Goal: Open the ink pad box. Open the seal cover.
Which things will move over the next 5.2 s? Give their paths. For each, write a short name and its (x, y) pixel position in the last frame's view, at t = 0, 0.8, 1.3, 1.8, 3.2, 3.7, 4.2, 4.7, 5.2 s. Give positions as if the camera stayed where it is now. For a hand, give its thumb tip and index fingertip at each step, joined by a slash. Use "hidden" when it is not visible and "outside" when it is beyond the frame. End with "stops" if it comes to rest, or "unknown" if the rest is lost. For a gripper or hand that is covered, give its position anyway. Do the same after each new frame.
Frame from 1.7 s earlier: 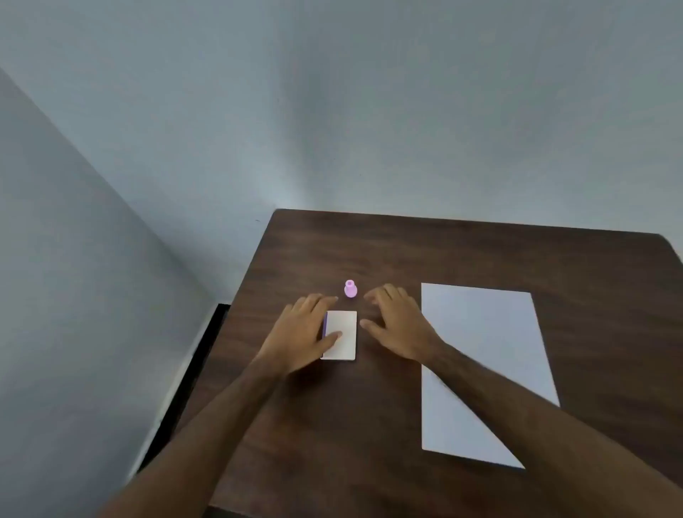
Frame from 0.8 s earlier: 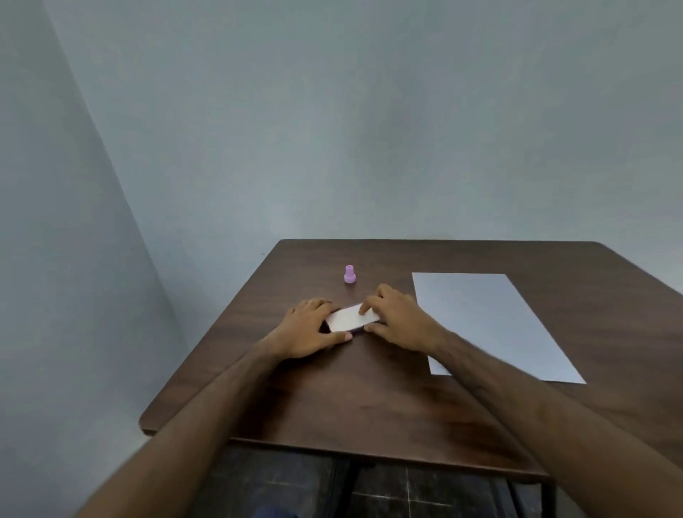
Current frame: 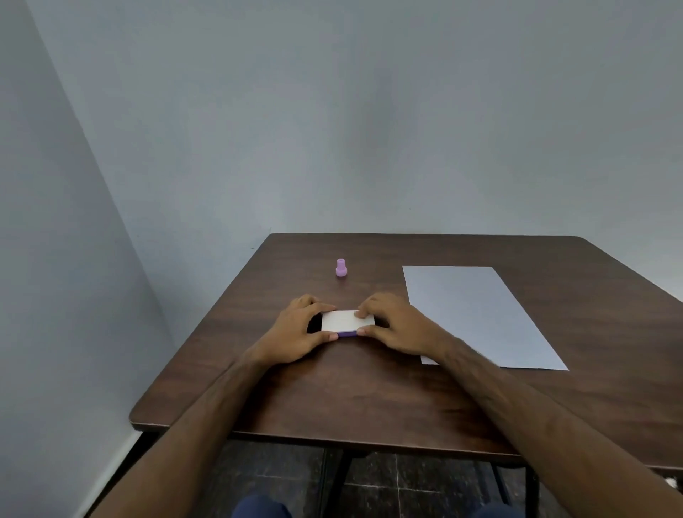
white ink pad lid: (348, 320) (354, 307) (355, 297) (351, 301) stops
small pink seal stamp: (341, 267) (341, 267) (341, 267) (341, 267) (350, 284) (356, 295) (357, 297) (363, 290) (370, 288)
round pink seal cap: (341, 274) (341, 274) (341, 274) (341, 274) (342, 285) (349, 295) (342, 295) (317, 298) (313, 312)
left hand: (336, 334)/(335, 307) (338, 335)/(320, 278) (339, 339)/(321, 279) (340, 338)/(321, 279) (330, 293)/(333, 282) (352, 304)/(352, 288) (344, 300)/(342, 288) (324, 306)/(318, 293) (319, 306)/(313, 292)
right hand: (360, 329)/(358, 318) (373, 287)/(364, 292) (376, 282)/(369, 286) (369, 286)/(366, 288) (349, 286)/(349, 278) (361, 294)/(355, 293) (364, 297)/(357, 291) (367, 296)/(360, 286) (377, 295)/(365, 282)

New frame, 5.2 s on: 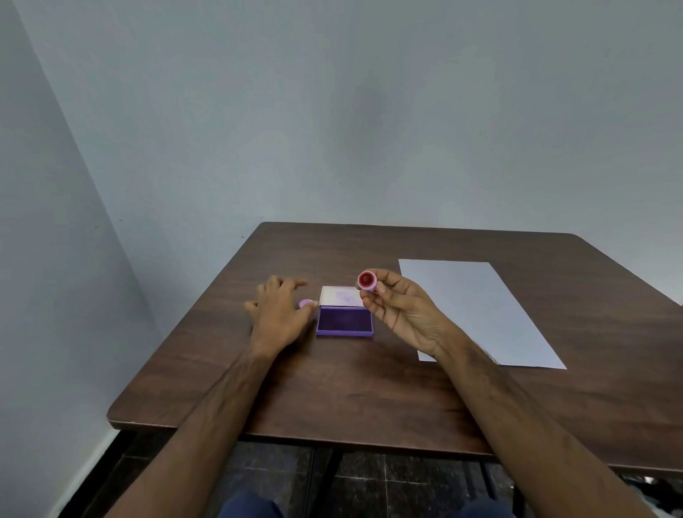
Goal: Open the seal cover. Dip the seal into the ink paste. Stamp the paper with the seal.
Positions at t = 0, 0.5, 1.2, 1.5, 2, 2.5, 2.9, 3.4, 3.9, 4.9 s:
purple ink pad base: (345, 321) (346, 321) (345, 321) (345, 321) (345, 327) (342, 326) (342, 327) (340, 325) (344, 325) (330, 320)
small pink seal stamp: (367, 281) (378, 284) (373, 289) (372, 291) (358, 312) (351, 319) (352, 319) (351, 318) (362, 298) (440, 308)
white sheet of paper: (466, 308) (466, 308) (466, 308) (466, 308) (466, 308) (466, 308) (466, 308) (466, 308) (466, 308) (468, 323)
left hand: (313, 299)/(307, 284) (355, 331)/(344, 292) (352, 331)/(340, 287) (352, 331)/(342, 288) (356, 340)/(342, 313) (358, 339)/(341, 316) (357, 340)/(340, 318) (358, 341)/(341, 319) (354, 337)/(338, 312) (398, 330)/(401, 313)
right hand: (375, 288)/(362, 274) (381, 269)/(378, 288) (367, 288)/(364, 288) (364, 286)/(370, 292) (349, 310)/(358, 310) (342, 322)/(352, 317) (342, 324)/(354, 320) (342, 324)/(354, 320) (361, 289)/(364, 298) (442, 303)/(432, 316)

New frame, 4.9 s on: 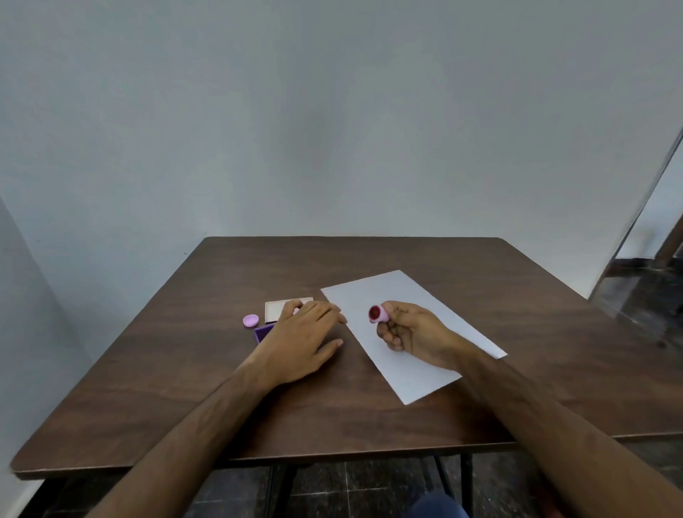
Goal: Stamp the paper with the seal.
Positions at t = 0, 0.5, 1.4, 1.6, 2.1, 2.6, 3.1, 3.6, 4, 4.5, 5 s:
small pink seal stamp: (378, 314) (442, 336) (360, 344) (359, 346) (357, 348) (356, 348) (356, 348) (356, 347) (355, 348) (369, 313) (382, 306)
white sheet of paper: (406, 326) (443, 347) (452, 349) stops
left hand: (340, 338)/(344, 321) (358, 363)/(362, 341) (342, 364)/(341, 362) (341, 363)/(341, 361) (342, 362)/(338, 362) (340, 361)/(334, 361) (322, 363)/(351, 340) (325, 362)/(335, 356) (326, 365)/(338, 360) stops
right hand: (380, 308)/(372, 322) (442, 330)/(441, 344) (354, 338)/(359, 338) (352, 341)/(357, 340) (350, 342)/(355, 341) (348, 347)/(360, 345) (347, 350)/(360, 348) (347, 347)/(367, 348) (348, 348)/(364, 352) (368, 308)/(368, 314) (387, 305)/(378, 309)

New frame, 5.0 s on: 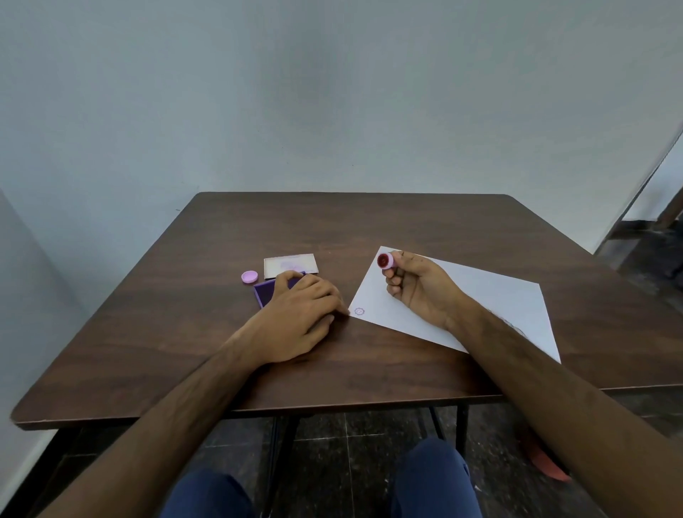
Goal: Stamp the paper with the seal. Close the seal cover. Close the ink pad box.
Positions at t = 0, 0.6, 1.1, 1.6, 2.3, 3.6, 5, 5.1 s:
white ink pad lid: (290, 265) (290, 265) (290, 265) (290, 265) (290, 265) (290, 265) (292, 254) (290, 246)
purple ink pad base: (270, 290) (270, 290) (270, 290) (270, 290) (270, 290) (270, 290) (283, 286) (284, 290)
small pink seal stamp: (386, 261) (342, 243) (298, 234) (283, 239) (279, 249) (344, 254) hidden hidden
round pink seal cap: (250, 277) (250, 277) (249, 273) (272, 257) (279, 255) (344, 265) hidden hidden
left hand: (328, 317)/(342, 315) (225, 280)/(236, 261) (253, 271)/(245, 272) (278, 270)/(270, 256) (284, 269)/(274, 253) (262, 257)/(273, 255) (277, 283)/(266, 249) (260, 264)/(254, 242)
right hand: (392, 259)/(382, 264) (349, 243)/(342, 245) (311, 237)/(302, 239) (300, 243)/(292, 243) (292, 254)/(287, 252) (344, 259)/(347, 255) (311, 262)/(307, 228) (311, 257)/(307, 223)

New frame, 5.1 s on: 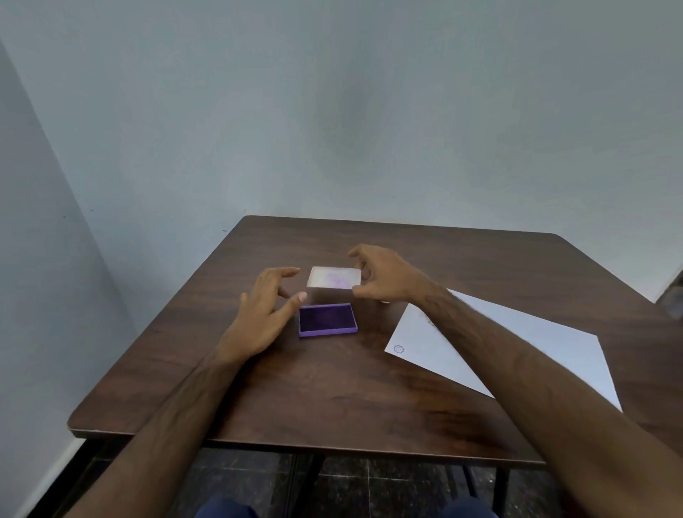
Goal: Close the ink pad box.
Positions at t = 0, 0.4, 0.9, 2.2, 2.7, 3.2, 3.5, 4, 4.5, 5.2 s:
white ink pad lid: (334, 278) (320, 271) (318, 275) (330, 316) (329, 317) (329, 318) (330, 317) (309, 301) (303, 296) (301, 296)
purple ink pad base: (327, 319) (327, 319) (327, 319) (327, 319) (330, 332) (330, 331) (330, 331) (308, 313) (304, 308) (297, 308)
small pink seal stamp: hidden hidden (387, 292) (387, 292) (387, 292) (387, 292) (387, 292) (387, 292) (387, 292) (401, 290)
left hand: (304, 293)/(298, 270) (285, 274)/(289, 260) (290, 285)/(284, 260) (294, 316)/(306, 309) (317, 335)/(306, 319) (314, 336)/(311, 319) (314, 331)/(310, 320) (289, 315)/(296, 304) (289, 311)/(298, 293) (383, 283)/(376, 291)
right hand: (353, 289)/(350, 254) (342, 286)/(333, 249) (353, 261)/(335, 241) (370, 315)/(356, 317) (345, 333)/(344, 318) (349, 329)/(336, 312) (349, 324)/(335, 311) (323, 311)/(315, 294) (376, 302)/(363, 285) (481, 342)/(461, 319)

